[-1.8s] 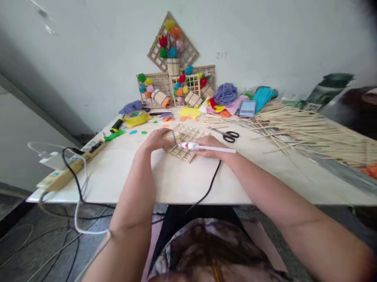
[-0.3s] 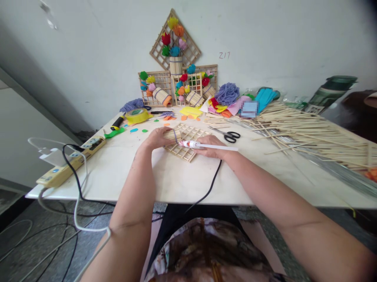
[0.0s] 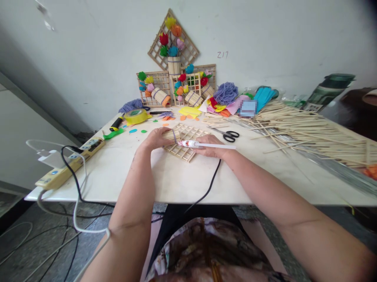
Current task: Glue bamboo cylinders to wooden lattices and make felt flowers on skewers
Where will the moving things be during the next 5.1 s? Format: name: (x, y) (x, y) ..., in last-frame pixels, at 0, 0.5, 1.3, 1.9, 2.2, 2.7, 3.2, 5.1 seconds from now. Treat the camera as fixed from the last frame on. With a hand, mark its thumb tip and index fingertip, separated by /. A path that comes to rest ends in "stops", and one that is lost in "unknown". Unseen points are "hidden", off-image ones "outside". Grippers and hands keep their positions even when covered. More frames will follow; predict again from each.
white hot glue gun: (191, 144) (197, 139) (201, 127) (203, 125) (204, 124) (206, 122) stops
left hand: (173, 142)/(172, 131) (174, 142)/(171, 131) (173, 142)/(171, 132) (172, 141)/(170, 131) (173, 142)/(170, 131) (172, 142)/(169, 131) (173, 142)/(170, 132) (159, 131)/(157, 133)
right hand: (194, 151)/(196, 149) (199, 146)/(197, 144) (198, 137)/(199, 138) (198, 136)/(199, 137) (198, 134)/(199, 137) (199, 132)/(203, 137) (199, 132)/(202, 136) (199, 129)/(199, 132)

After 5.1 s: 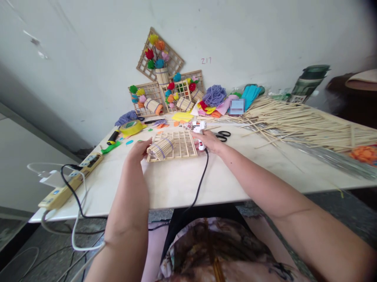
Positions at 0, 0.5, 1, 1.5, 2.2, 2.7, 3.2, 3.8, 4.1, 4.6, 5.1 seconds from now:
white hot glue gun: (199, 126) (200, 125) (209, 119) (213, 119) (212, 119) (209, 121) (208, 122) (209, 122) (210, 121) (215, 115) (206, 121)
wooden lattice with bamboo cylinder: (171, 146) (175, 147) (169, 137) (160, 132) (168, 141) (174, 141) (175, 141) stops
left hand: (154, 139)/(152, 142) (158, 142)/(159, 143) (151, 139)/(152, 139) (152, 138)/(154, 136) (171, 146)/(168, 138) (184, 150)/(184, 145) (165, 130)/(162, 129) (168, 135)/(166, 137) (169, 137)/(165, 138) (179, 141)/(175, 144) (180, 143)/(178, 145)
right hand: (190, 133)/(192, 136) (193, 131)/(193, 133) (201, 121)/(200, 126) (205, 120)/(204, 124) (204, 121)/(203, 125) (201, 124)/(200, 126) (200, 124)/(200, 129) (201, 124)/(200, 128) (201, 123)/(200, 126) (207, 118)/(206, 124) (198, 129)/(201, 135)

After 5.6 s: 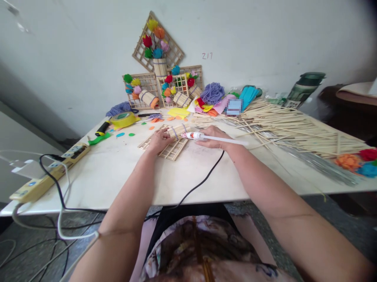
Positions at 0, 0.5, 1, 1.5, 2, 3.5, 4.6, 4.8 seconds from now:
white hot glue gun: (195, 136) (194, 144) stops

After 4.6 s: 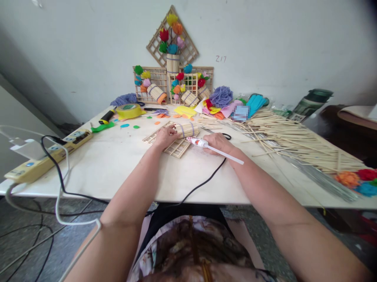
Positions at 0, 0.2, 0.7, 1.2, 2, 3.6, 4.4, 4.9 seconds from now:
white hot glue gun: (200, 143) (200, 143) (201, 143) (201, 143) (202, 142) (205, 128) (209, 125) (209, 125)
left hand: (180, 134)/(178, 137) (180, 134)/(178, 137) (180, 134)/(178, 137) (180, 134)/(178, 137) (180, 134)/(178, 137) (178, 132)/(175, 134) (219, 152)/(214, 158) (216, 149)/(215, 155)
right hand: (205, 148)/(206, 145) (205, 148)/(206, 145) (205, 147)/(206, 144) (206, 147)/(205, 144) (206, 146)/(207, 144) (206, 134)/(209, 129) (212, 129)/(213, 120) (212, 129)/(211, 120)

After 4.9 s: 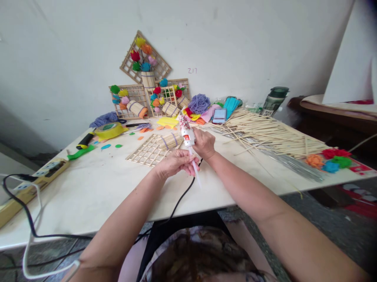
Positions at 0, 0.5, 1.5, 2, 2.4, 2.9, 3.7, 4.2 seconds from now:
white hot glue gun: (187, 135) (186, 135) (188, 140) (188, 142) (188, 140) (190, 140) (186, 144) (185, 145)
left hand: (195, 158)/(197, 162) (193, 157)/(194, 162) (163, 146)/(159, 147) stops
right hand: (193, 137)/(191, 129) (192, 138)/(190, 129) (188, 148)/(188, 148) (190, 150)/(189, 150) (190, 149)/(190, 148) (192, 148)/(189, 147) (190, 152)/(188, 150) (189, 152)/(186, 150)

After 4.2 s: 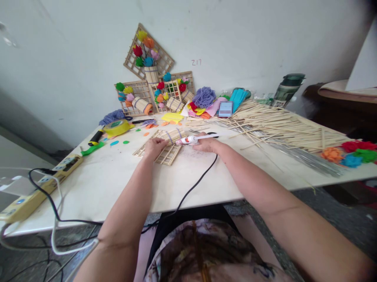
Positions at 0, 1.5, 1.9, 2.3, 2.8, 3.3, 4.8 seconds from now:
white hot glue gun: (190, 140) (189, 142) (191, 139) (195, 135) (198, 135) (199, 134) (201, 125)
right hand: (194, 147)/(191, 145) (194, 148)/(192, 145) (195, 145)/(193, 144) (198, 142)/(192, 138) (201, 141)/(195, 136) (202, 140)/(197, 136) (192, 130)/(193, 131)

